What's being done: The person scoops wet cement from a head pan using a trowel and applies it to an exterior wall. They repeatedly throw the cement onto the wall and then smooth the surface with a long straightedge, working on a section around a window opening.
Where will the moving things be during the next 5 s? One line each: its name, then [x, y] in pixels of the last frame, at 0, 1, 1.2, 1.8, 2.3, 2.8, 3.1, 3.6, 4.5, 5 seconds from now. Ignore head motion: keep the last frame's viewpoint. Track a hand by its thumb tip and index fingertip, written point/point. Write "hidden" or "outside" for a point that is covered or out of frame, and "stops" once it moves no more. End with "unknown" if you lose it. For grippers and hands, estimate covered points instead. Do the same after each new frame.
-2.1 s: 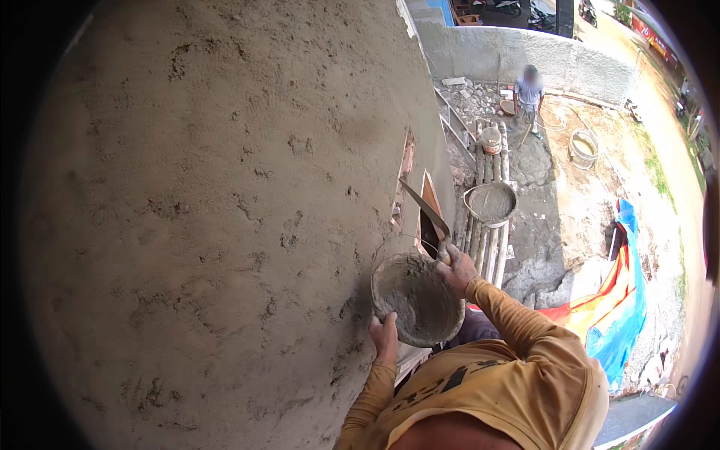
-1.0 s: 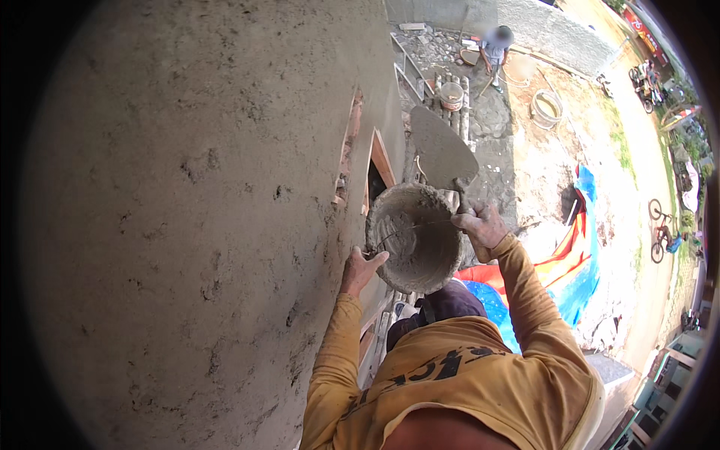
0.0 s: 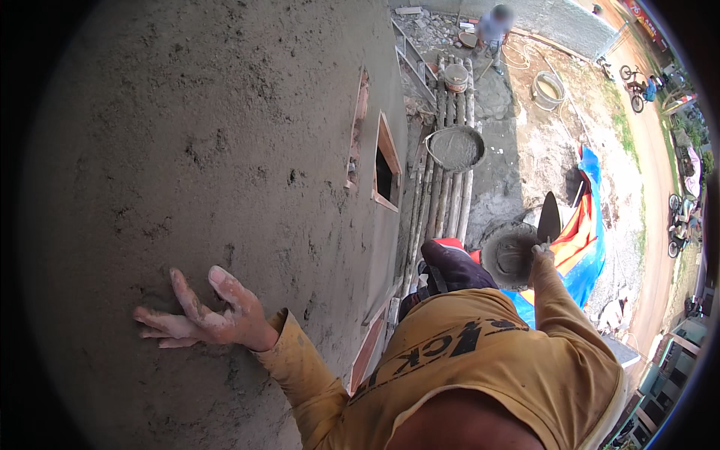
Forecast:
round cement-coated bucket: [512, 254] [532, 225] [541, 188] [504, 113] [484, 138] stops
pointed metal trowel: [549, 223] [570, 188] [578, 148] [521, 135] [484, 143] [466, 139] stops
left hand: [214, 271]/[173, 268] [196, 280]/[162, 288] [184, 288]/[149, 309] [185, 278]/[144, 312] [183, 281]/[143, 318] [198, 277]/[159, 313] [309, 221]/[260, 225] [209, 282]/[187, 344] [211, 248]/[175, 299] [206, 259]/[173, 308]
right hand: [535, 248]/[536, 246] [558, 211]/[561, 215] [567, 169]/[571, 174] [524, 145]/[528, 151] [489, 152]/[495, 154] [454, 154]/[448, 152] [420, 133]/[413, 120] [328, 102]/[314, 106] [214, 164]/[188, 168] [203, 256]/[149, 224]

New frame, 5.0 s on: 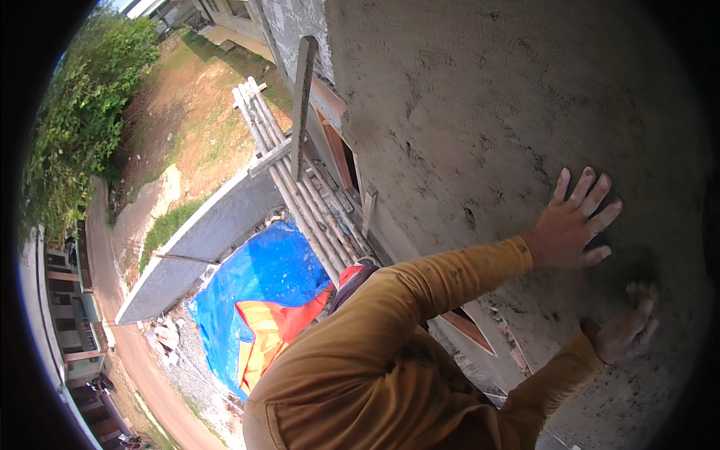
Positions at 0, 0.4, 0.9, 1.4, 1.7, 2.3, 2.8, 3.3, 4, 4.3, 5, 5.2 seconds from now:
long straightedge board: [300, 110] [300, 110] [307, 56] [307, 115] [323, 143] [467, 321] [459, 352] [483, 342] [510, 326] [524, 345] [539, 358] [552, 368]
left hand: [602, 253]/[616, 203] [421, 123]/[393, 91] [311, 61]/[292, 51] [325, 68]/[324, 59] [335, 129]/[331, 113] [446, 333]/[508, 309] [477, 389]/[496, 397] [464, 296]/[482, 274] [484, 243]/[468, 233] [519, 285]/[498, 273] [535, 283]/[559, 248] [568, 344]/[603, 314]
right hand: [620, 314]/[653, 289] [628, 303]/[659, 305] [667, 330]/[663, 323] [669, 322]/[661, 316] [668, 300]/[644, 305] [465, 362]/[448, 354] [479, 369]/[478, 359] [500, 375]/[494, 378] [526, 360]/[511, 359] [541, 382]/[529, 376] [551, 387]/[538, 384] [564, 412]/[556, 403]

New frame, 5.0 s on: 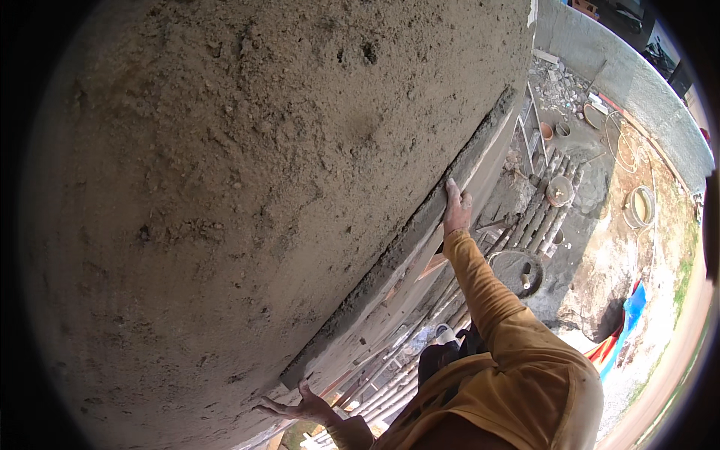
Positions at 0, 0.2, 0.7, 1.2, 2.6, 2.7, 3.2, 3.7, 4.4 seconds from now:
long straightedge board: [411, 242] [409, 226] [384, 259] [390, 260] [379, 272] [375, 270] [426, 228] [472, 180] [485, 160]
left hand: [300, 381]/[262, 399] [322, 346]/[263, 360] [261, 391]/[227, 411] [259, 391]/[226, 408] [255, 391]/[235, 403] [257, 388]/[243, 403] [305, 355]/[287, 367] [396, 275]/[396, 281] [413, 260]/[417, 265]
right hand: [449, 182]/[458, 185] [481, 116]/[478, 125] [435, 190]/[447, 199] [432, 207]/[436, 214] [435, 203]/[449, 207] [437, 201]/[443, 207] [447, 195]/[450, 202] [490, 153]/[494, 162] [499, 134]/[506, 141]

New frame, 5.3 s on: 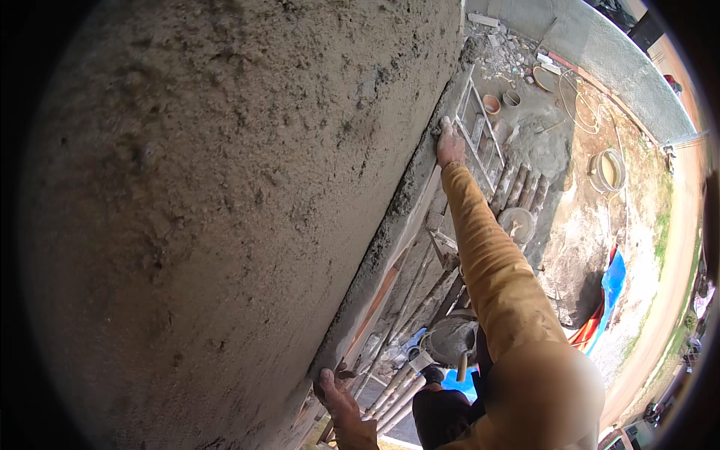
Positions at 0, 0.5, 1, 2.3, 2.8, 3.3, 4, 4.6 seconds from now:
long straightedge board: [396, 227] [393, 215] [367, 228] [304, 229] [272, 234] [237, 221] [45, 327] outside
left hand: [321, 372]/[322, 362] [299, 400]/[304, 384] [270, 439]/[290, 426] [280, 446]/outside [279, 449]/outside outside/[247, 437] outside outside
right hand: [445, 119]/[451, 126] [446, 108]/[451, 114] [421, 123]/[437, 118] [326, 137]/[400, 89] [198, 290]/[348, 138] outside unknown

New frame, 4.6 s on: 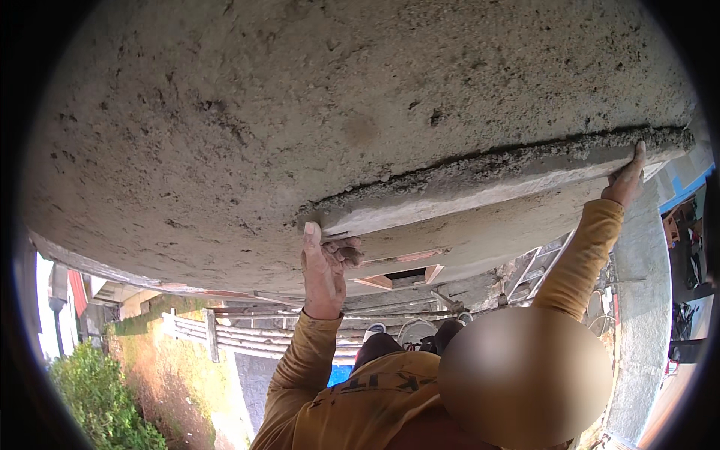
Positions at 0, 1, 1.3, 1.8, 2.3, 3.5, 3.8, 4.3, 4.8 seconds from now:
long straightedge board: [484, 186] [442, 191] [416, 195] [347, 206] [354, 202] outside [353, 134] [458, 193] [549, 134]
left hand: [302, 228]/[337, 221] [287, 252]/[233, 248] [309, 240]/[270, 224] [228, 247]/[190, 229] [228, 254]/[195, 238] [159, 104]/[77, 86] [185, 226]/[137, 211] [237, 240]/[209, 222] [303, 206]/[253, 182]
right hand: [639, 145]/[629, 147] [606, 149]/[596, 152] [624, 163]/[611, 157] [600, 165]/[584, 157] [585, 170]/[573, 156] unknown

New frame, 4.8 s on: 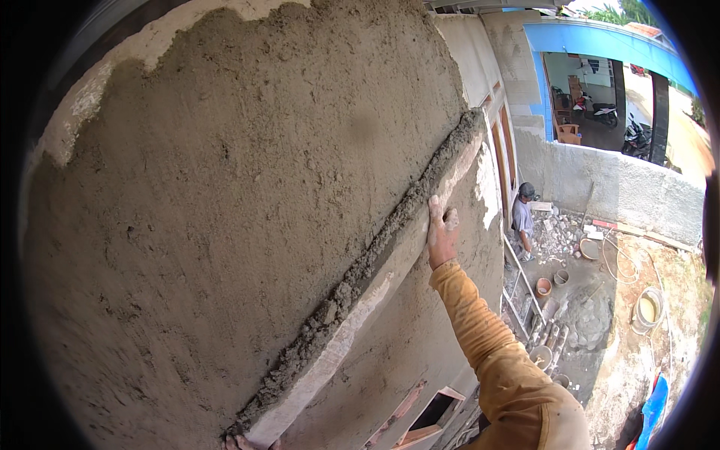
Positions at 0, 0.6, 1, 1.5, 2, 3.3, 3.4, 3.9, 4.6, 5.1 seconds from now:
long straightedge board: [366, 287] [298, 220] [195, 374] [115, 249] [151, 393] [172, 263] [235, 312] [180, 106] [327, 238] [369, 234]
left hand: [275, 432]/[235, 431] [241, 406]/[189, 408] outside unknown
right hand: [434, 192]/[438, 199] [390, 68]/[411, 91] [326, 180]/[330, 197] [379, 63]/[369, 63] [280, 233]/[283, 235] [348, 139]/[349, 166] [350, 213]/[351, 234] [377, 19]/[372, 46] [421, 150]/[416, 167] [453, 146]/[448, 165]

